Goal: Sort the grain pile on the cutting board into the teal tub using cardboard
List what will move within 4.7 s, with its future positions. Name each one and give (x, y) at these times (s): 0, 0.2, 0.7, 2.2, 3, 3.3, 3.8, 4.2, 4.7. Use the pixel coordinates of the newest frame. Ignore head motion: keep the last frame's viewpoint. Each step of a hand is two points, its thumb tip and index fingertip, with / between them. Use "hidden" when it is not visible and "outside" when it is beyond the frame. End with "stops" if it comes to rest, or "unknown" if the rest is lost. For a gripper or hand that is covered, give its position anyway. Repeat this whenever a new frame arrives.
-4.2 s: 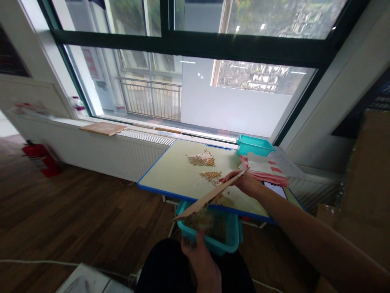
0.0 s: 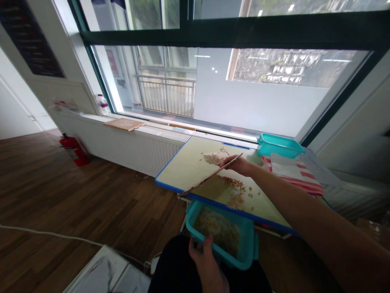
brown cardboard sheet: (211, 175) (215, 180) (224, 193) (243, 221) (315, 196) (292, 195) (276, 193) (271, 194) (270, 201)
teal tub with grain: (221, 233) (213, 229) (226, 233) hidden (230, 235) (233, 236) (233, 236) (230, 235) (227, 234)
small pile of mixed grain: (235, 192) (236, 193) (237, 197) hidden (247, 196) (247, 196) (248, 195) (246, 196) (244, 196)
left hand: (205, 233)/(193, 234) (201, 231)/(189, 233) (216, 234)/(200, 237) unknown
right hand: (227, 167)/(223, 166) (232, 170)/(228, 168) (242, 176)/(239, 175) (262, 190)/(255, 189) (331, 225)/(327, 224) (300, 222)/(297, 234) (281, 224)/(279, 232) (277, 224)/(277, 240) (269, 231)/(271, 250)

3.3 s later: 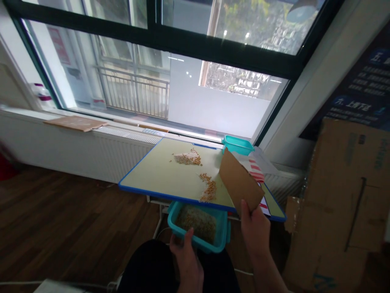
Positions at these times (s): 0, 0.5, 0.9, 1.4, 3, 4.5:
brown cardboard sheet: (239, 182) (229, 182) (226, 183) (224, 189) (193, 155) hidden
teal tub with grain: (198, 225) (198, 225) (196, 224) (192, 224) (179, 220) (174, 218)
small pile of mixed grain: (209, 188) (210, 187) (207, 187) (205, 188) (192, 184) hidden
left hand: (189, 228)/(177, 229) (189, 227)/(177, 228) (186, 227)/(176, 227) (185, 227)/(174, 227) (169, 224)/(159, 226) (162, 221)/(153, 225)
right hand: (243, 201)/(243, 211) (231, 205)/(232, 213) (228, 205)/(229, 219) (221, 212)/(224, 227) (208, 169)/(208, 170) unknown

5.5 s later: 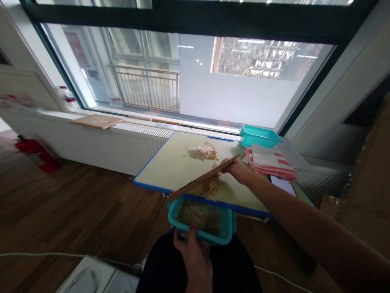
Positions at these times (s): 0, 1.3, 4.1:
brown cardboard sheet: (202, 179) (210, 190) (249, 215)
teal tub with grain: (201, 219) (209, 221) hidden
small pile of mixed grain: (212, 186) (219, 192) (222, 194)
left hand: (193, 222)/(179, 224) (204, 225)/(193, 221) unknown
right hand: (222, 171)/(221, 168) (228, 177)/(227, 176) (255, 256)/(241, 245)

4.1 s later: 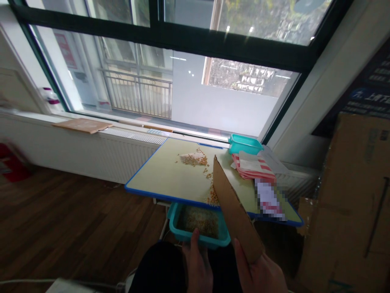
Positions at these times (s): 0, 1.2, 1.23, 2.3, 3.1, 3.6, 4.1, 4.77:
brown cardboard sheet: (235, 213) (167, 161) (163, 163) (184, 184) (193, 192) (200, 170) (273, 204) hidden
teal tub with grain: hidden (186, 220) (186, 219) (191, 222) (196, 223) (195, 222) (194, 222) (191, 222)
small pile of mixed grain: (213, 196) (199, 194) (199, 194) (200, 191) (206, 197) (202, 198) stops
right hand: (240, 247)/(229, 241) (190, 170)/(189, 166) (187, 169)/(186, 165) (204, 176)/(204, 173) (217, 186)/(213, 183) (224, 182)/(222, 174) (275, 236)/(276, 246) unknown

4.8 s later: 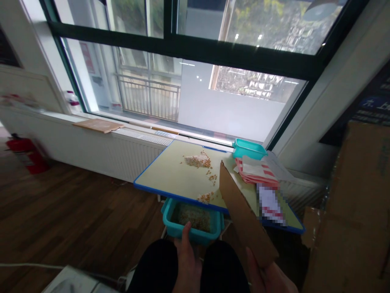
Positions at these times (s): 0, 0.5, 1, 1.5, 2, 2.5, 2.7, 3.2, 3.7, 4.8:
brown cardboard sheet: hidden hidden (242, 212) (244, 202) (235, 207) (230, 214) (231, 217) (230, 212) (187, 163) (185, 185)
teal tub with grain: (192, 220) (188, 219) (188, 218) (188, 218) (187, 218) (188, 218) (187, 218) (187, 218) (185, 216) (181, 216)
small pile of mixed grain: (205, 198) (205, 198) (205, 198) (205, 198) (205, 198) (202, 195) (202, 196) (197, 196) stops
left hand: (187, 223)/(182, 219) (185, 221)/(180, 220) (185, 221)/(182, 216) (185, 221)/(182, 216) (185, 221)/(183, 216) (184, 221)/(183, 216) (184, 221)/(179, 217) (183, 221)/(178, 219) (181, 219)/(179, 214) (176, 219)/(175, 214)

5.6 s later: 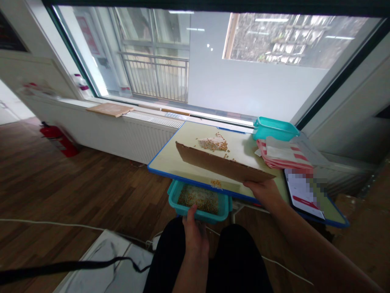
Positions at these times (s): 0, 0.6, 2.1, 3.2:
brown cardboard sheet: (221, 166) (223, 179) (279, 178) (278, 185)
teal tub with grain: (199, 200) (200, 201) (181, 223) (160, 222)
left hand: (194, 204)/(193, 199) (196, 204)/(193, 199) (176, 230)/(175, 222) (151, 241)/(149, 221)
right hand: (244, 181)/(240, 173) (252, 195)/(245, 193) (282, 197)/(280, 196) unknown

